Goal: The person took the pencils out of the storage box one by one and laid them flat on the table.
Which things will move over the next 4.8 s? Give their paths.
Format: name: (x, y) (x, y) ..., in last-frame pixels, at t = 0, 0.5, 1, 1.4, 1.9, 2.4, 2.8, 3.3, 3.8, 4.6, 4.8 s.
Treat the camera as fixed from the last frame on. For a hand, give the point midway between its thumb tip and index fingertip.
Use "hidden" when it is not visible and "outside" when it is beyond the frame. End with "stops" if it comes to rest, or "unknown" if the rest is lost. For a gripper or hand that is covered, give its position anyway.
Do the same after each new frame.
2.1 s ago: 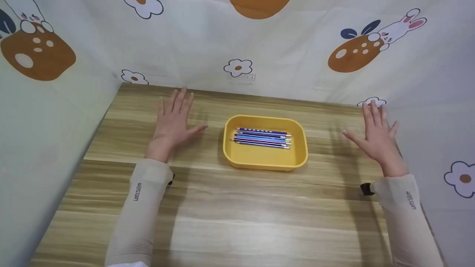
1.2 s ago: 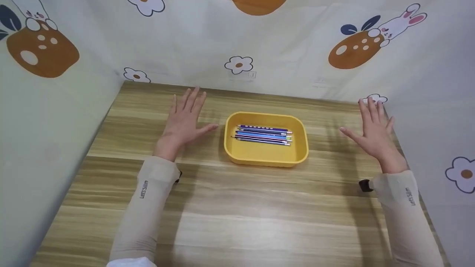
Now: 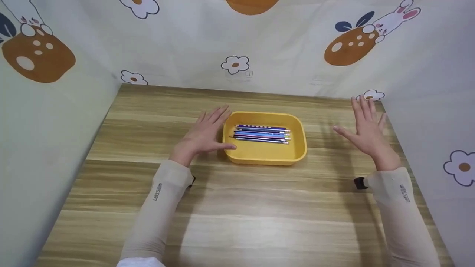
right hand: (340, 115) (334, 115) (324, 116) (317, 117) (304, 119) (289, 121) (284, 124) (277, 128) (272, 131) (266, 136) (266, 137)

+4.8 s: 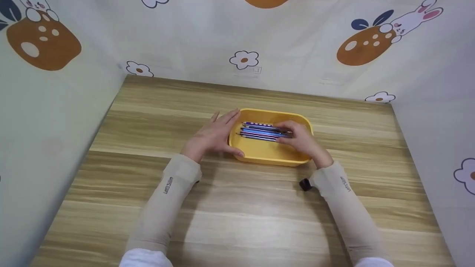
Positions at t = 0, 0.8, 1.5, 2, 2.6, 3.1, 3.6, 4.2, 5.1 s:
teal pencil: (267, 140) (267, 140) (267, 140) (268, 141) (267, 140) (267, 141) (267, 142) (270, 139) (286, 130)
right hand: (272, 135) (270, 141) (268, 142) (268, 143) (270, 142) (269, 144) (270, 144) (271, 143) (287, 134)

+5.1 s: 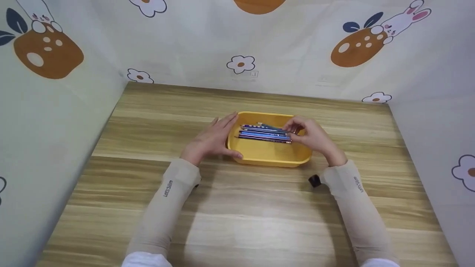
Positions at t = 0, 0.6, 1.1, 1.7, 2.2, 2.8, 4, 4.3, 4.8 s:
teal pencil: (283, 131) (303, 130) (322, 133) (341, 138) (348, 146) (348, 156) stops
right hand: (284, 135) (303, 134) (323, 137) (343, 144) (349, 150) (348, 160) (344, 157) (342, 154) (339, 149)

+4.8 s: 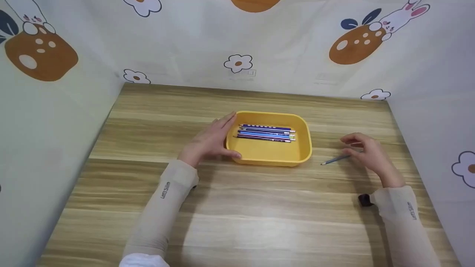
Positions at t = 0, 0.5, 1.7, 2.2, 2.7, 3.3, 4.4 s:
right hand: (339, 147) (333, 143) (300, 135) (287, 135) (276, 137) (265, 143) (266, 145)

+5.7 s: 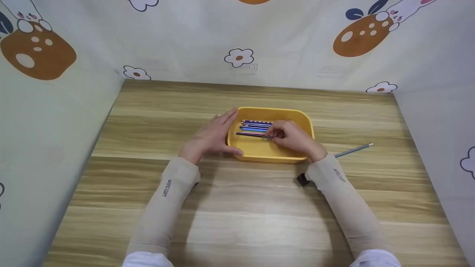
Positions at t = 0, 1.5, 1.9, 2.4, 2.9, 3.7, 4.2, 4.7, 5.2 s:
dark navy pencil: (263, 136) (274, 130) (279, 127) (298, 127) (318, 131) (344, 137) (352, 139) (347, 142) (342, 140)
right hand: (267, 140) (278, 134) (286, 132) (305, 133) (323, 137) (347, 143) (357, 144) (353, 144) (348, 142)

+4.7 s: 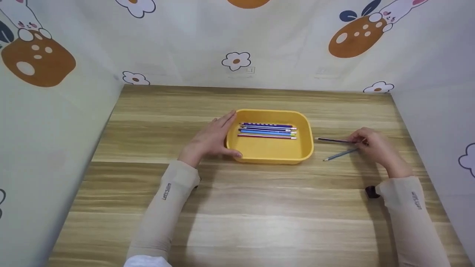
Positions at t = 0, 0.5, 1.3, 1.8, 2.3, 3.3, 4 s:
right hand: (351, 144) (347, 142) (345, 140) (342, 139) (338, 136) (327, 137) (321, 137)

